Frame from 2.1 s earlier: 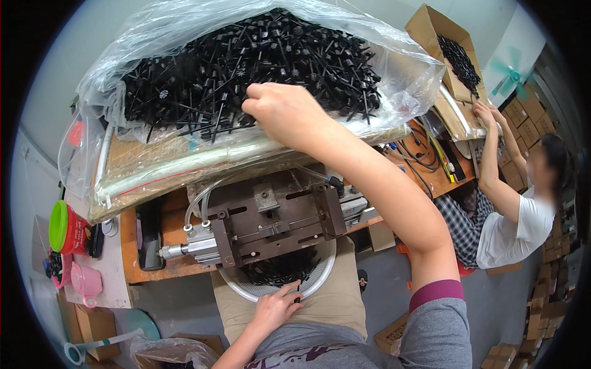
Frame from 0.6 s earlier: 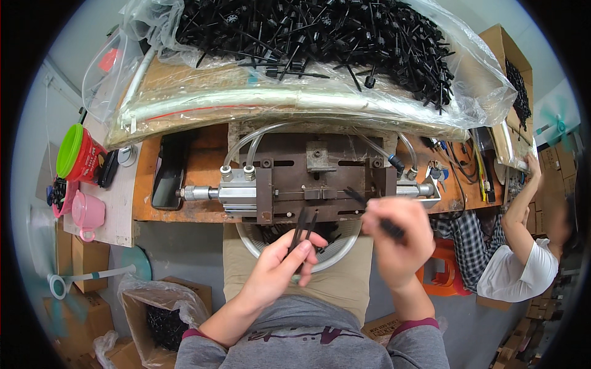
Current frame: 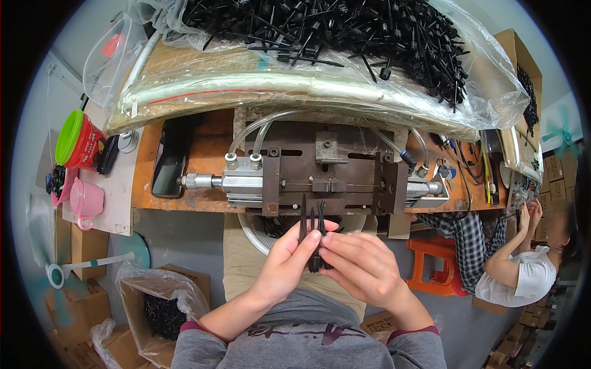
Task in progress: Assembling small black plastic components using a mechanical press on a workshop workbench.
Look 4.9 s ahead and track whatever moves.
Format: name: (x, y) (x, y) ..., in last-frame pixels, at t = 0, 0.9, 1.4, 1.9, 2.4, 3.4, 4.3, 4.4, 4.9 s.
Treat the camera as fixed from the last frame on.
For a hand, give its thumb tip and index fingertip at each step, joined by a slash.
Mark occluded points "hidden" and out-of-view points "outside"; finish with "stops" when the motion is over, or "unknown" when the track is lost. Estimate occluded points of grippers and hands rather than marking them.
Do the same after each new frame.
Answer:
bunch of black plastic stems: (312, 235) (267, 236) (275, 235) (265, 233) (280, 234) (282, 241) (305, 238) (296, 223) (299, 218)
black plastic stem with cap: hidden hidden (335, 208) (329, 179) (326, 201) hidden hidden hidden hidden
black plastic stem with cap: hidden hidden hidden hidden (305, 232) (330, 180) hidden hidden hidden
left hand: (317, 233)/(331, 222) (268, 225)/(287, 235) (294, 229)/(311, 224) (272, 226)/(288, 227) (296, 231)/(317, 224) (233, 218)/(310, 226) (307, 264)/(310, 209) (295, 257)/(291, 197) (304, 251)/(300, 227)
right hand: (327, 271)/(326, 247) (334, 232)/(331, 216) (336, 249)/(335, 233) (334, 234)/(330, 216) (316, 268)/(317, 252) (331, 233)/(331, 219) (335, 237)/(333, 222) (336, 233)/(332, 219) (388, 138)/(395, 128)

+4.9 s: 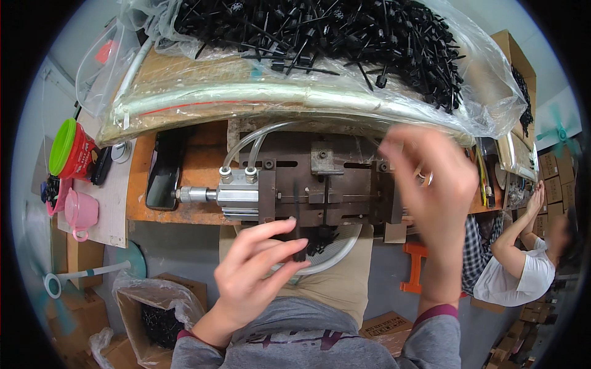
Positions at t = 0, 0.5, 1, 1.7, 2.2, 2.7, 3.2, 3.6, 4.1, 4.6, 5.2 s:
bunch of black plastic stems: (298, 231) (326, 188) (327, 189) hidden hidden hidden hidden hidden hidden hidden hidden
bunch of black plastic stems: hidden (351, 73) (408, 102) (369, 236) (379, 246) (372, 240) (393, 234) (367, 253) (347, 258) hidden hidden
black plastic stem with cap: hidden hidden hidden (325, 213) (328, 189) (329, 209) hidden hidden hidden hidden hidden
left hand: (304, 263)/(300, 240) (322, 240)/(325, 227) (328, 243)/(328, 227) (321, 255)/(329, 238) (323, 241)/(327, 225) (342, 277)/(351, 264) (319, 247)/(325, 232) (313, 234)/(319, 221) (313, 258)/(320, 237) (289, 268)/(300, 243) (303, 276)/(310, 260)
right hand: (389, 149)/(396, 139) (368, 76)/(356, 65) (409, 85)/(398, 90) (363, 229)/(359, 223) (371, 249)/(371, 228) (356, 247)/(362, 219) (429, 243)/(385, 212) (361, 274)/(372, 243) (338, 281)/(350, 269) (316, 290)/(329, 278) (312, 285)/(325, 272)

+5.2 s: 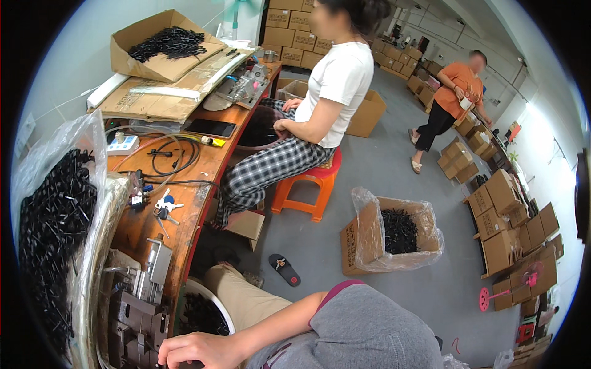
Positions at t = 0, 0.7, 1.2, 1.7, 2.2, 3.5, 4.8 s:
bunch of black plastic stems: hidden (166, 355) (147, 336) (143, 332) hidden hidden hidden
bunch of black plastic stems: hidden hidden hidden hidden (67, 325) (70, 285) (167, 325)
left hand: (230, 355)/(217, 346) (237, 351)/(229, 346) (240, 354)/(229, 349) (243, 348)/(234, 343) (244, 349)/(234, 343) (200, 365)/(182, 362) (179, 349)/(167, 347)
right hand: outside outside/(181, 367) (183, 348)/(172, 347) (180, 345)/(167, 344) (64, 312)/(57, 317) (59, 279)/(63, 275) (163, 323)/(158, 318)

